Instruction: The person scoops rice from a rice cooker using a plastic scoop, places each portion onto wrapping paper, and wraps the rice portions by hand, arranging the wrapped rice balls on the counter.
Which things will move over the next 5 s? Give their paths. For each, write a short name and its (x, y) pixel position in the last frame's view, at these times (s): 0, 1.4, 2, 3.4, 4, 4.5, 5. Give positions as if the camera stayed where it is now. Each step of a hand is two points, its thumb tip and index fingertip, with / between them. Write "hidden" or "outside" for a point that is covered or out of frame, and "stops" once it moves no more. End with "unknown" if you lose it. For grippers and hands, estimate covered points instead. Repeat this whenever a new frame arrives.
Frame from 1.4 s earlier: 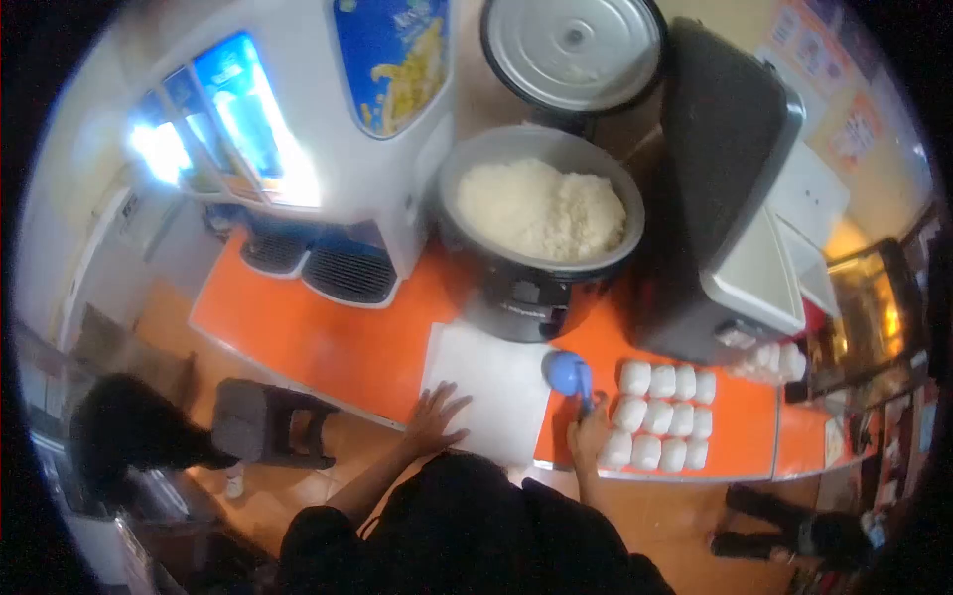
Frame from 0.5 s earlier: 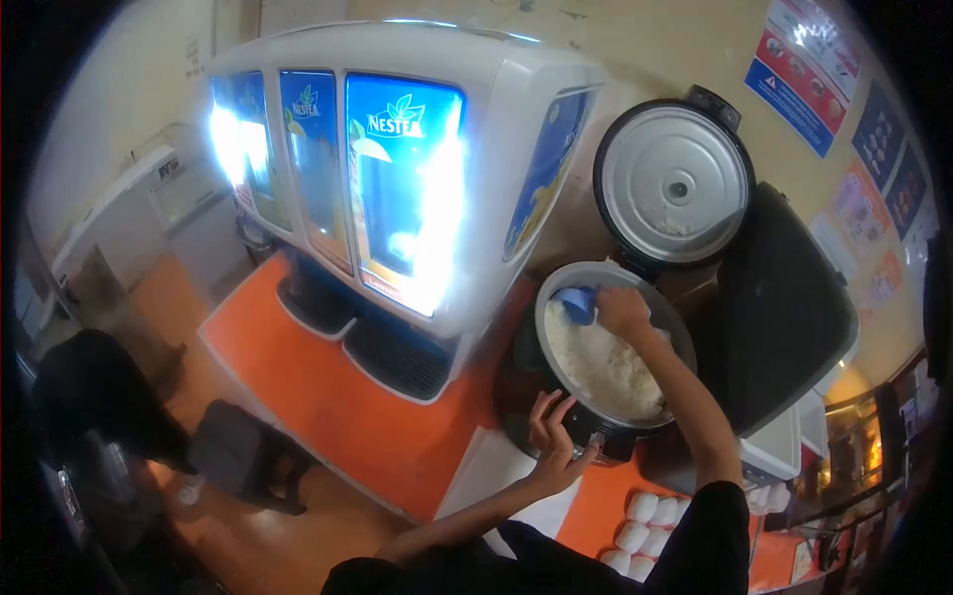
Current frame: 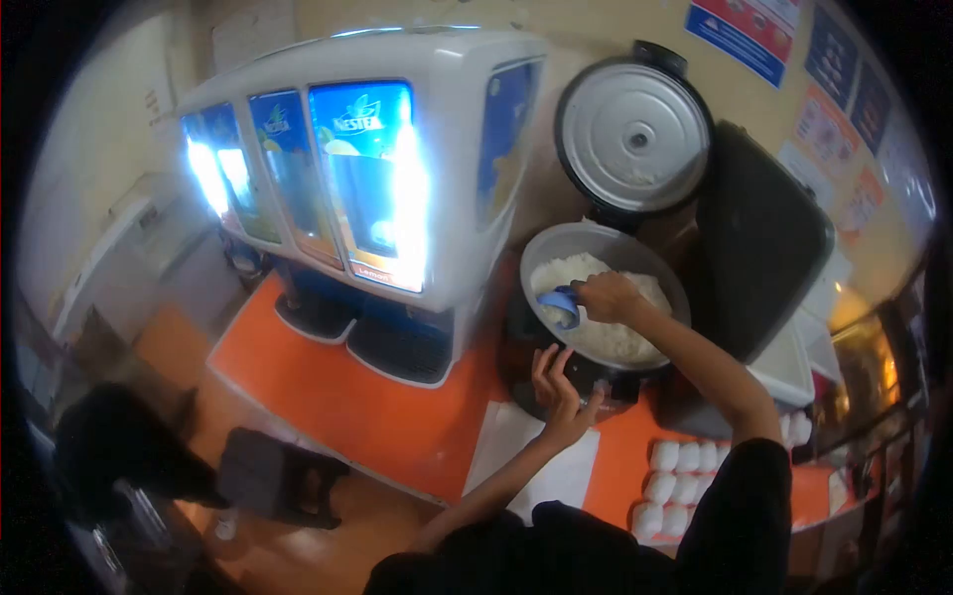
blue plastic rice scoop: (561, 303) (589, 336) (651, 314) (529, 462) (543, 466) (615, 473) (620, 474)
portion of white rice: hidden (587, 346) (646, 314) hidden hidden (532, 461) (532, 461)
left hand: (599, 390)/(564, 351) (598, 388)/(562, 352) (599, 389)/(563, 354) (522, 497)/(509, 431) (522, 493)/(509, 433) (517, 510)/(512, 497) (517, 489)/(511, 483)
right hand: (587, 303)/(582, 293) (621, 337)/(618, 321) (683, 323)/(675, 319) (527, 457)/(542, 440) (543, 457)/(555, 443) (602, 478)/(621, 465) (546, 504)/(546, 489)

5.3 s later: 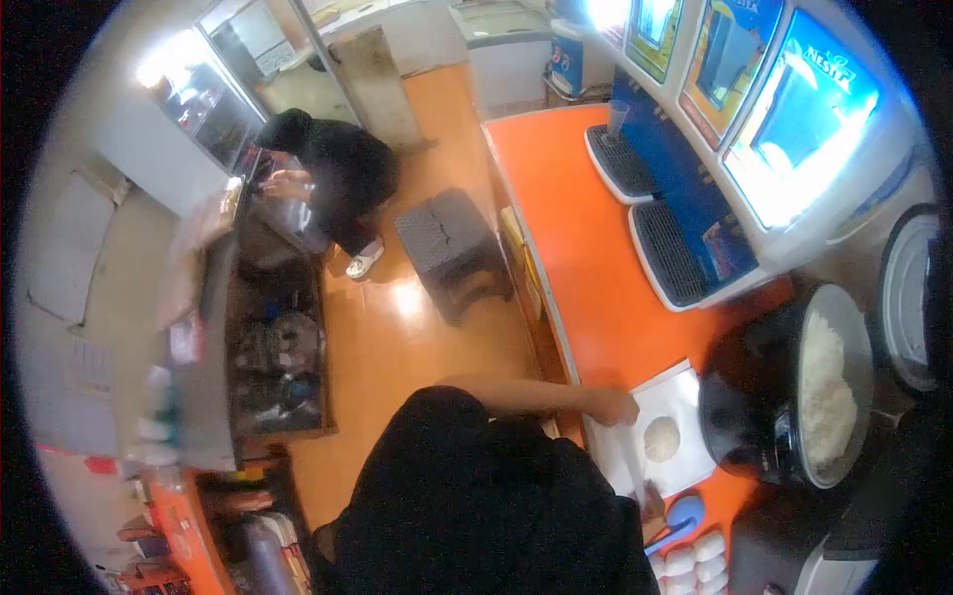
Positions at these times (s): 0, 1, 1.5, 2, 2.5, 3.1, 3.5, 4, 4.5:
white rice wrapping paper: (654, 439) (656, 450) (667, 449) (677, 458) (667, 462) (667, 455) (663, 452) (670, 459) (679, 467)
left hand: (624, 437)/(627, 425) (626, 412)/(604, 418) (652, 406)/(660, 407) (672, 453)/(677, 450) (638, 468)/(657, 466) (648, 437)/(660, 434) (655, 430)/(666, 429) (647, 470)/(663, 437) (688, 482)/(687, 459)
right hand: (654, 489)/(661, 485) (643, 467)/(664, 451) (643, 469)/(669, 450) (642, 468)/(664, 453) (640, 482)/(657, 474) (661, 483)/(679, 473) (664, 468)/(679, 460) (649, 478)/(677, 470) (662, 486)/(689, 470)

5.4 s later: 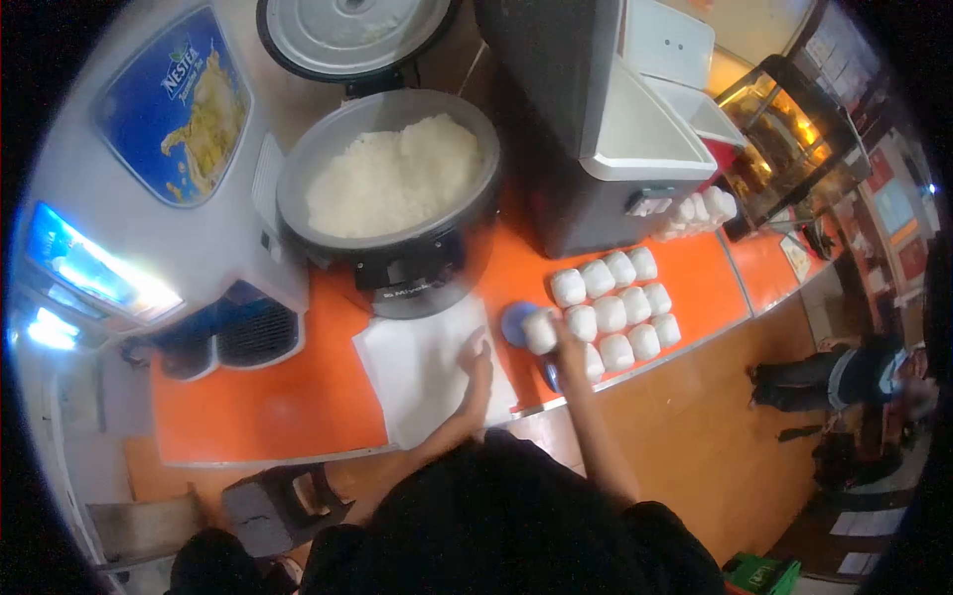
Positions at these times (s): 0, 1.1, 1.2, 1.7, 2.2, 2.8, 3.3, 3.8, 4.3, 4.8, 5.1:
blue plastic rice scoop: (520, 326) (432, 136) (364, 137) (344, 163) (346, 210) (350, 166) (349, 207) (374, 213) (409, 192) (435, 354) (458, 357)
white rice wrapping paper: (541, 332) (582, 297) stops
portion of white rice: hidden hidden hidden hidden hidden hidden (372, 229) (396, 231) (427, 200) (451, 342) (460, 356)
left hand: (481, 348)/(479, 331) (397, 357)/(358, 331) (388, 310)/(327, 289) (385, 272)/(341, 258) (385, 272)/(342, 267) (390, 271)/(350, 269) (389, 273)/(348, 270) (387, 271)/(346, 268) (386, 270)/(349, 267) (386, 366)/(363, 331) (427, 398)/(392, 347)
right hand: (554, 317)/(549, 324) (463, 157)/(474, 130) (403, 133)/(404, 119) (368, 149)/(365, 143) (363, 197)/(368, 181) (382, 153)/(374, 134) (371, 194)/(367, 178) (394, 201)/(393, 184) (435, 172)/(428, 165) (448, 373)/(458, 381) (482, 368)/(486, 367)

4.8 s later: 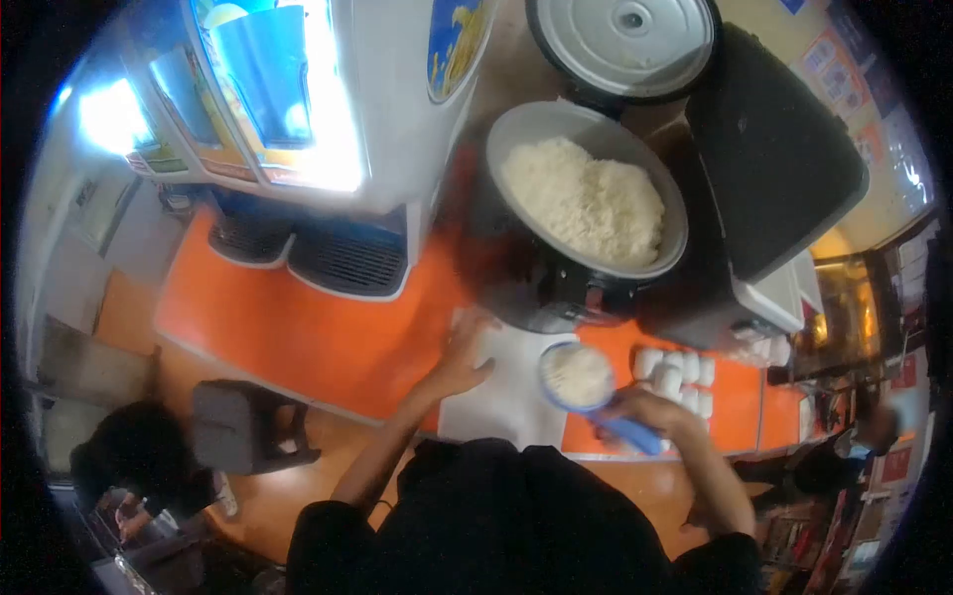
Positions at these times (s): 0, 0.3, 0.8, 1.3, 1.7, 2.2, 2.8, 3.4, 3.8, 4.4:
blue plastic rice scoop: (587, 387) (535, 380) (509, 377) (510, 377) (566, 377) (593, 380) stops
white rice wrapping paper: (506, 387) (506, 387) (506, 387) (506, 387) (506, 387) (506, 387) (508, 377) (508, 389) (510, 388) (512, 367)
portion of white rice: (578, 375) (528, 377) (522, 375) (516, 373) (511, 372) (511, 372) (511, 372) (511, 372) (511, 372) hidden
left hand: (498, 367)/(492, 323) (499, 406)/(490, 345) (498, 413)/(489, 341) (500, 412)/(484, 340) (501, 416)/(477, 362) (503, 428)/(490, 401) (506, 417)/(495, 410) (493, 423)/(496, 415) (487, 430)/(487, 420) (467, 363)/(467, 372)
right hand: (596, 409)/(592, 417) (554, 400)/(556, 400) (527, 398)/(531, 363) (506, 379)/(524, 357) (574, 373)/(583, 360) (521, 420)/(529, 407) (526, 414)/(521, 415) (535, 435)/(541, 418) (550, 437)/(554, 421) (562, 375)/(558, 376)

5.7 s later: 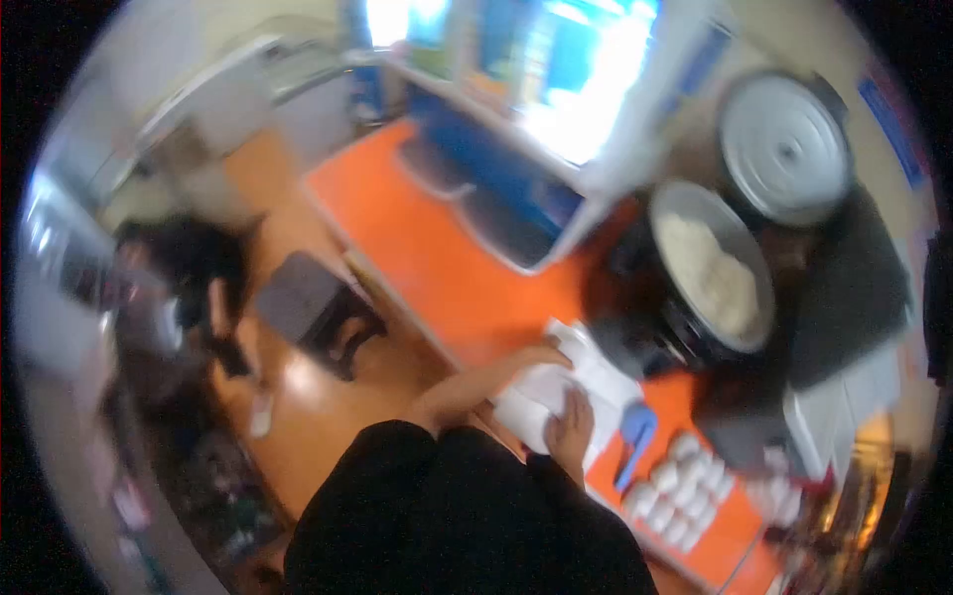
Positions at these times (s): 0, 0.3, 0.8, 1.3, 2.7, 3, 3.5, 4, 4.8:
white rice wrapping paper: (548, 396) (565, 395) (573, 404) (568, 412) (565, 405) (574, 405) (576, 414) (623, 466) (669, 494)
left hand: (555, 367)/(560, 360) (547, 375)/(582, 373) (579, 404)/(592, 401) (552, 430)/(572, 418) (547, 409)/(554, 391) (567, 397)/(566, 386) (585, 409)/(587, 394) (631, 436)/(631, 443) (649, 505)/(650, 512)
right hand: (555, 419)/(572, 392) (564, 424)/(578, 396) (564, 426)/(577, 407) (576, 428)/(588, 412) (578, 428)/(591, 411) (569, 429)/(594, 409) (592, 438)/(606, 410) (637, 465)/(639, 462) (684, 502)/(682, 517)

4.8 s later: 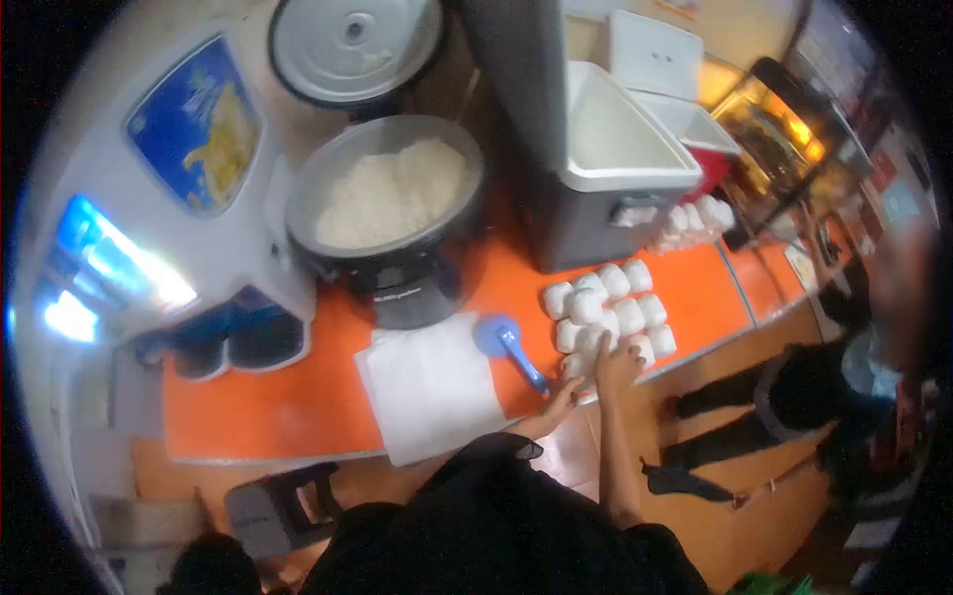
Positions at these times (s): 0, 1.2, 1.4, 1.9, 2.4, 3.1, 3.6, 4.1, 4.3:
blue plastic rice scoop: (502, 342) (372, 147) (371, 164) (369, 177) (370, 219) (362, 202) (370, 224) (390, 228) (377, 186)
portion of white rice: hidden hidden hidden hidden hidden hidden (362, 239) (374, 236) (363, 192)
left hand: (577, 378)/(590, 378) (389, 336)/(334, 312) (384, 276)/(313, 271) (379, 275)/(331, 271) (383, 280)/(341, 276) (381, 281)/(354, 284) stops
right hand: (608, 337)/(625, 344) (385, 142)/(383, 127) (386, 148)/(380, 141) (376, 163)/(375, 160) (376, 207)/(372, 199) (376, 182)/(370, 178) (380, 211)/(371, 196) (401, 216)/(397, 203) (384, 169)/(380, 158)

